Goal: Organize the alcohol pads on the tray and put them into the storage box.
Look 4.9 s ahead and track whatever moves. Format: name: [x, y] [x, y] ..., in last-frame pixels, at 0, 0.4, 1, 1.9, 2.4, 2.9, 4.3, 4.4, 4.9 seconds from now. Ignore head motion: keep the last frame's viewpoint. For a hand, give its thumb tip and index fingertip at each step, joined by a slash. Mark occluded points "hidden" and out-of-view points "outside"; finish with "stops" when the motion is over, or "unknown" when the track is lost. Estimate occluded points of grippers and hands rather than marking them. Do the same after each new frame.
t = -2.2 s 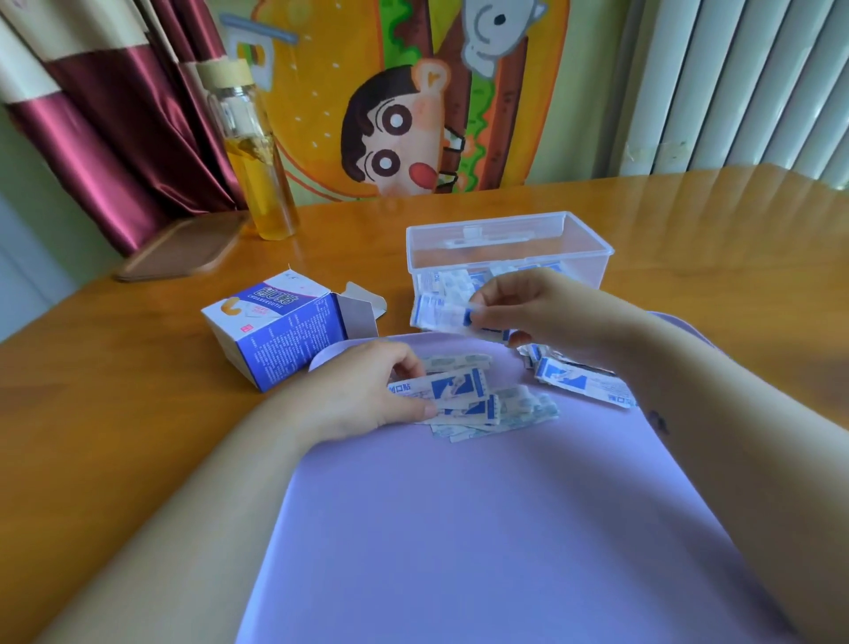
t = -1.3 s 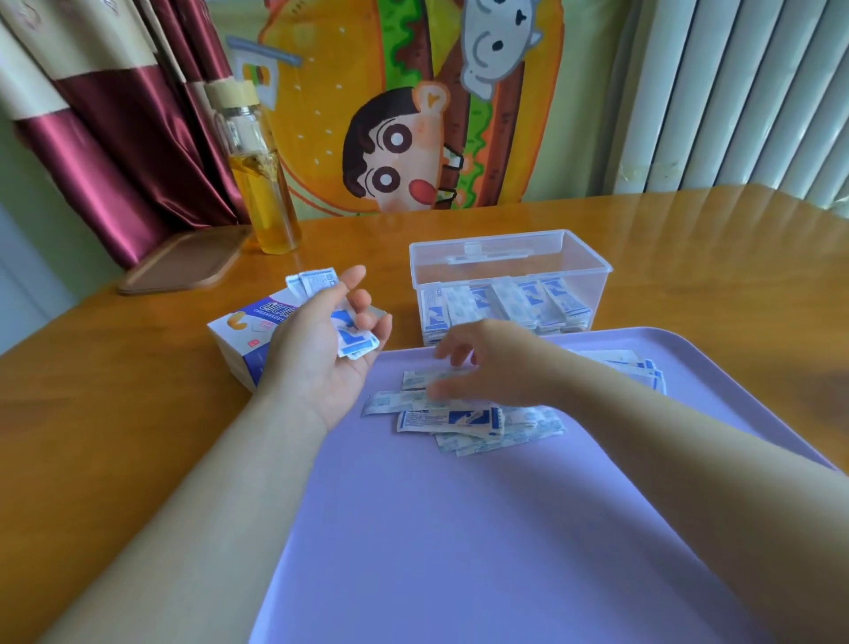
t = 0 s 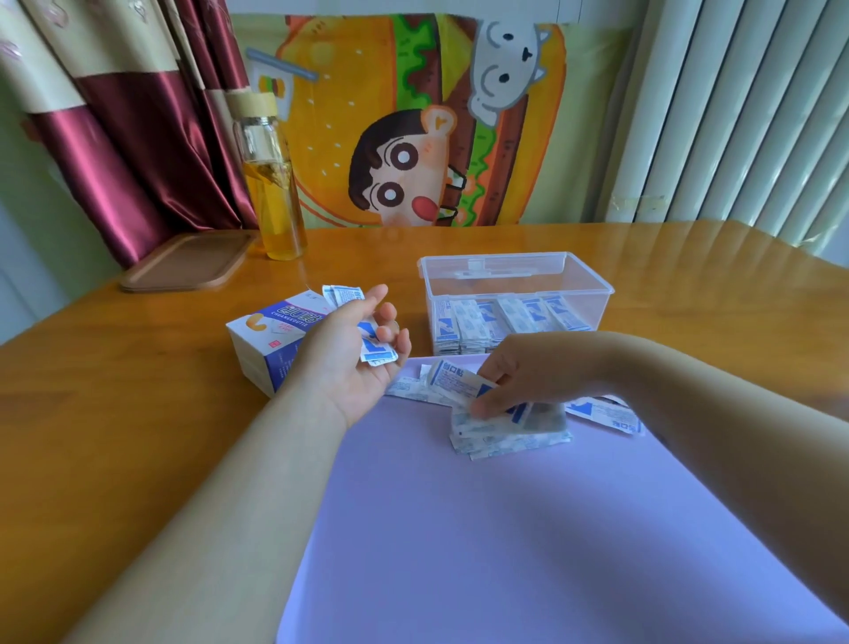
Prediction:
stack of blue-and-white pad packets: [362, 325] [368, 331] [393, 329] [404, 357] [364, 340] [387, 349] [357, 333] [352, 330] [348, 329]
blue-and-white pad packet: [478, 392] [478, 381] [426, 347] hidden hidden hidden hidden hidden hidden
pale patterned pad packet: [520, 442] [520, 442] [520, 442] [520, 442] [520, 442] [520, 442] [476, 375] [465, 373] [442, 353]
small bunch of patterned pad packets: [507, 421] [486, 453] [486, 453] [485, 385] [473, 357] [445, 339] hidden hidden hidden
left hand: [383, 293]/[394, 284] [390, 300]/[403, 295] [418, 296]/[445, 310] [464, 353]/[446, 355] [391, 344]/[411, 337] [432, 303]/[437, 319] [369, 292]/[390, 288] [364, 291]/[386, 286] [357, 287]/[379, 283]
right hand: [463, 410]/[496, 417] [459, 392]/[471, 412] [431, 382]/[447, 406] [467, 380]/[477, 396] [464, 359]/[469, 368] [434, 340]/[436, 343] [456, 388]/[460, 377] [451, 382]/[464, 367] [431, 378]/[433, 365]

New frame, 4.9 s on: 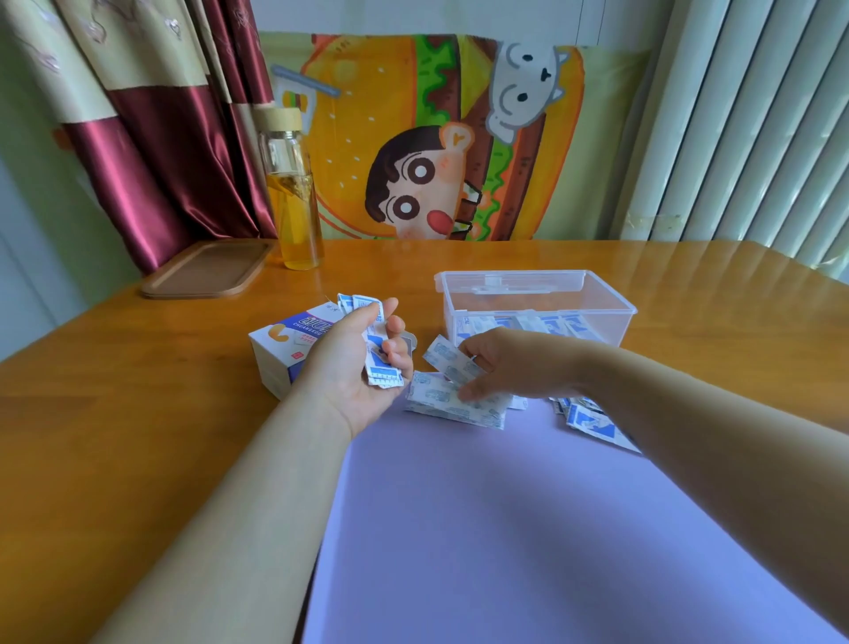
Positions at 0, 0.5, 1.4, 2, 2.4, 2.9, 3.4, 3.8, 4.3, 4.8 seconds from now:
stack of blue-and-white pad packets: [373, 343] [420, 362] [506, 327] [538, 258] [524, 305] [523, 322] [518, 335] stops
pale patterned pad packet: [464, 369] hidden hidden [466, 400] stops
left hand: [382, 301]/[403, 297] [448, 323]/[448, 328] [509, 337]/[536, 338] [484, 264]/[503, 283] [477, 287]/[501, 315] [479, 302]/[507, 320] [484, 297]/[502, 320] [507, 318]/[518, 330] [516, 329]/[513, 333] [493, 318]/[497, 332]
right hand: [452, 394]/[454, 381] [442, 421]/[431, 266] [502, 306]/[473, 312] [537, 248]/[529, 246] [522, 296]/[514, 295] [513, 306]/[508, 306] [518, 299]/[515, 293] [520, 339]/[513, 314] [521, 338]/[530, 325] [523, 333]/[531, 324]

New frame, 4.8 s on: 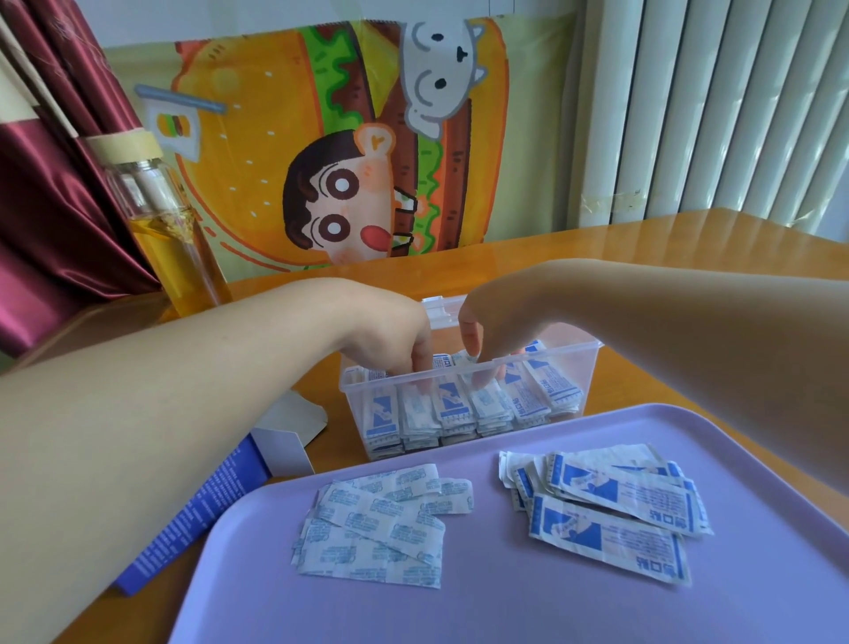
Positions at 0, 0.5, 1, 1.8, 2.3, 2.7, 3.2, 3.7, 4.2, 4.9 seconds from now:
stack of blue-and-white pad packets: [614, 486] [614, 486] [614, 486] [614, 486] [614, 486] [608, 483] [545, 439] [494, 503] [552, 495] [468, 506]
blue-and-white pad packet: hidden hidden hidden hidden hidden hidden hidden [390, 562] [441, 639] [441, 639]
left hand: [421, 370]/[431, 387] [419, 374]/[422, 385] [382, 310]/[414, 335] [383, 582]/[396, 530] [388, 569]/[392, 501] [495, 540]/[494, 491] [481, 480]/[464, 491] [431, 465]/[444, 433] [422, 473]/[417, 419] [458, 486]/[471, 453]
right hand: [463, 384]/[476, 365] [440, 362]/[424, 377] [424, 315]/[415, 324] [401, 564]/[382, 490] [536, 486]/[518, 456] [587, 504]/[568, 448] [525, 480]/[537, 474] [479, 519]/[483, 509] [535, 516]/[518, 479] [468, 509]/[450, 485]

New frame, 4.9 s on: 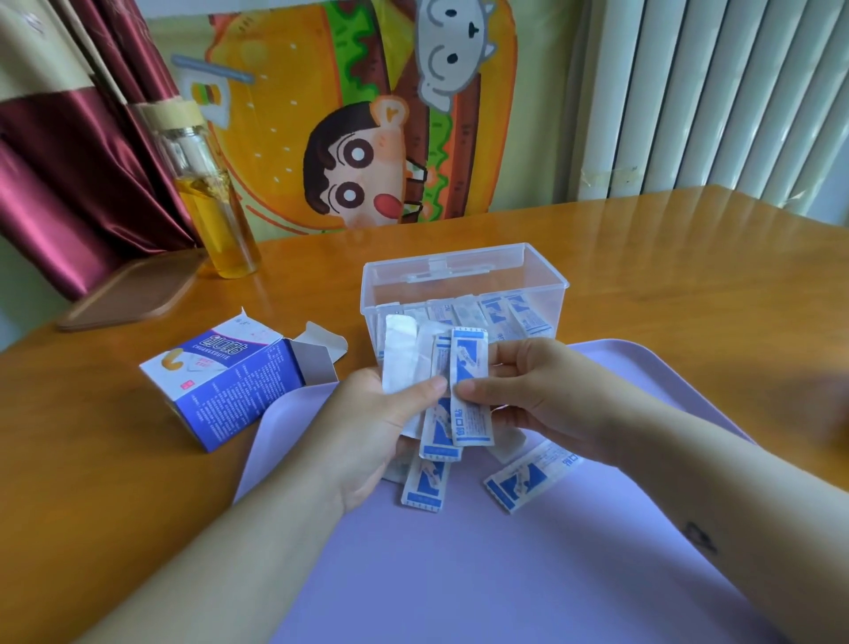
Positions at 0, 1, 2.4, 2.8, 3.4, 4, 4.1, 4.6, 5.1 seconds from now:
stack of blue-and-white pad packets: [454, 389] [484, 393] [375, 382] [382, 367] [349, 357] [339, 365] [339, 363] [347, 374] [333, 345]
blue-and-white pad packet: [533, 475] [533, 475] [555, 487] [414, 362] [357, 324] hidden hidden hidden hidden
blue-and-white pad packet: [427, 471] [427, 471] [427, 471] [427, 471] [427, 471] [420, 464] [415, 455] [426, 357] [464, 356]
pale patterned pad packet: hidden hidden hidden hidden hidden hidden hidden [423, 424] [362, 500]
left hand: [447, 374]/[457, 352] [409, 365]/[454, 370] [406, 339]/[427, 324] [387, 304]/[445, 309] [379, 315]/[395, 308] [362, 322]/[381, 318] [360, 319]/[373, 316] [373, 301]/[400, 329] [385, 342]/[367, 357]
right hand: [454, 391]/[442, 378] [476, 384]/[441, 384] [546, 503]/[547, 481] [396, 369]/[410, 381] [379, 316]/[393, 273] [436, 451]/[410, 439] [425, 436]/[412, 442] [432, 404]/[476, 403] [471, 331]/[449, 333]

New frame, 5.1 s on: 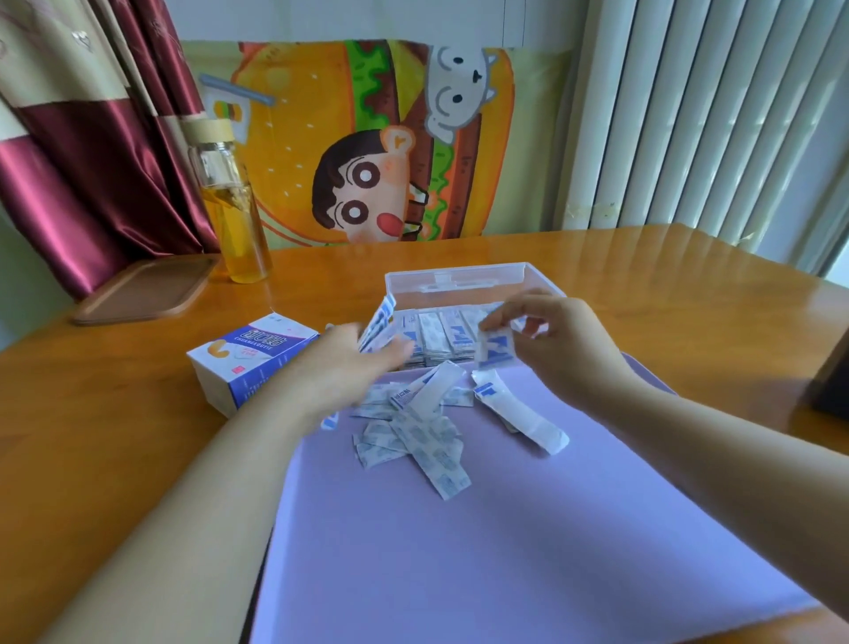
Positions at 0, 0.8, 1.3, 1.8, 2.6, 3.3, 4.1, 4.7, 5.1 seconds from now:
stack of blue-and-white pad packets: [371, 339] [343, 347] [345, 345] [343, 345] [343, 337] [377, 363] [429, 377] [377, 357] [381, 340]
blue-and-white pad packet: [496, 345] [342, 345] hidden hidden hidden hidden hidden hidden hidden
white-backed pad packet: [434, 389] [435, 397] [425, 395] [425, 368] hidden hidden hidden hidden hidden
blue-and-white pad packet: hidden hidden hidden [415, 392] [423, 380] [417, 329] hidden hidden hidden
left hand: [420, 337]/[400, 351] [364, 309]/[380, 303] [367, 306]/[382, 303] [365, 305]/[379, 302] [345, 298]/[346, 280] [374, 300]/[414, 322] [457, 355]/[482, 349] [395, 325]/[405, 327] [410, 305]/[419, 327]
right hand: [494, 329]/[479, 328] [444, 384]/[404, 369] [433, 386]/[415, 371] [433, 380]/[457, 391] [438, 398]/[442, 378] [442, 309]/[427, 308] [418, 436]/[390, 280] [459, 356]/[447, 349] [446, 331]/[430, 339]

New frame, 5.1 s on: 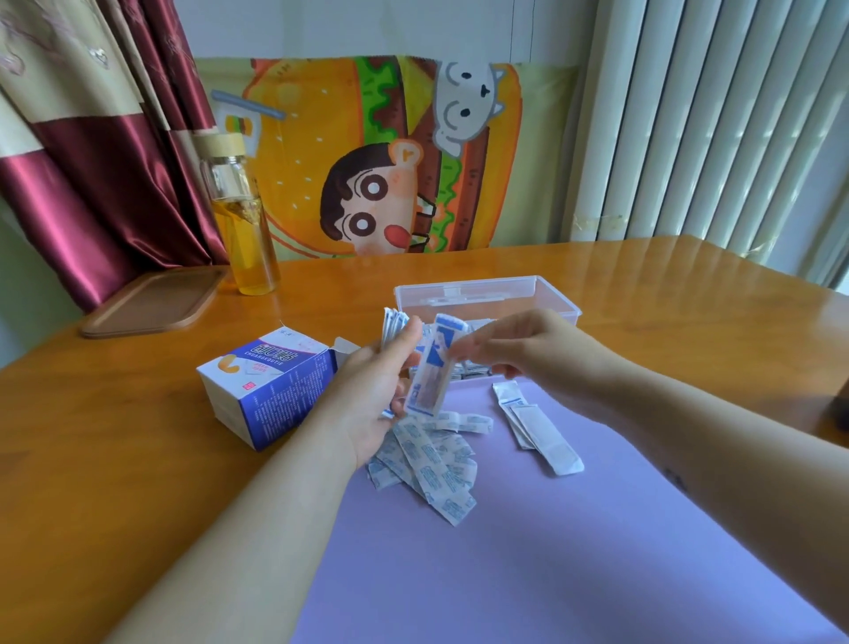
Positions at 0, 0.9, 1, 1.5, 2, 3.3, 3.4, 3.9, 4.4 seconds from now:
stack of blue-and-white pad packets: [394, 356] [395, 369] [394, 371] [399, 373] [399, 371] [401, 372] [395, 377] [413, 387] [393, 379]
white-backed pad packets: [539, 430] [542, 422] [542, 422] [536, 416] [520, 401] [492, 390] [479, 372] [438, 394] hidden
left hand: [425, 320]/[433, 342] [417, 348]/[431, 348] [417, 350]/[429, 349] [422, 352]/[434, 355] [422, 350]/[435, 348] [435, 356]/[441, 350] [420, 361]/[430, 354] [418, 319]/[457, 355] [410, 339]/[432, 345]
right hand: [462, 347]/[445, 356] [512, 435]/[523, 405] [510, 434]/[528, 409] [514, 432]/[529, 409] [524, 399]/[511, 386] [463, 352]/[457, 369] [475, 346]/[458, 349] [427, 396]/[412, 388] [511, 379]/[509, 389]

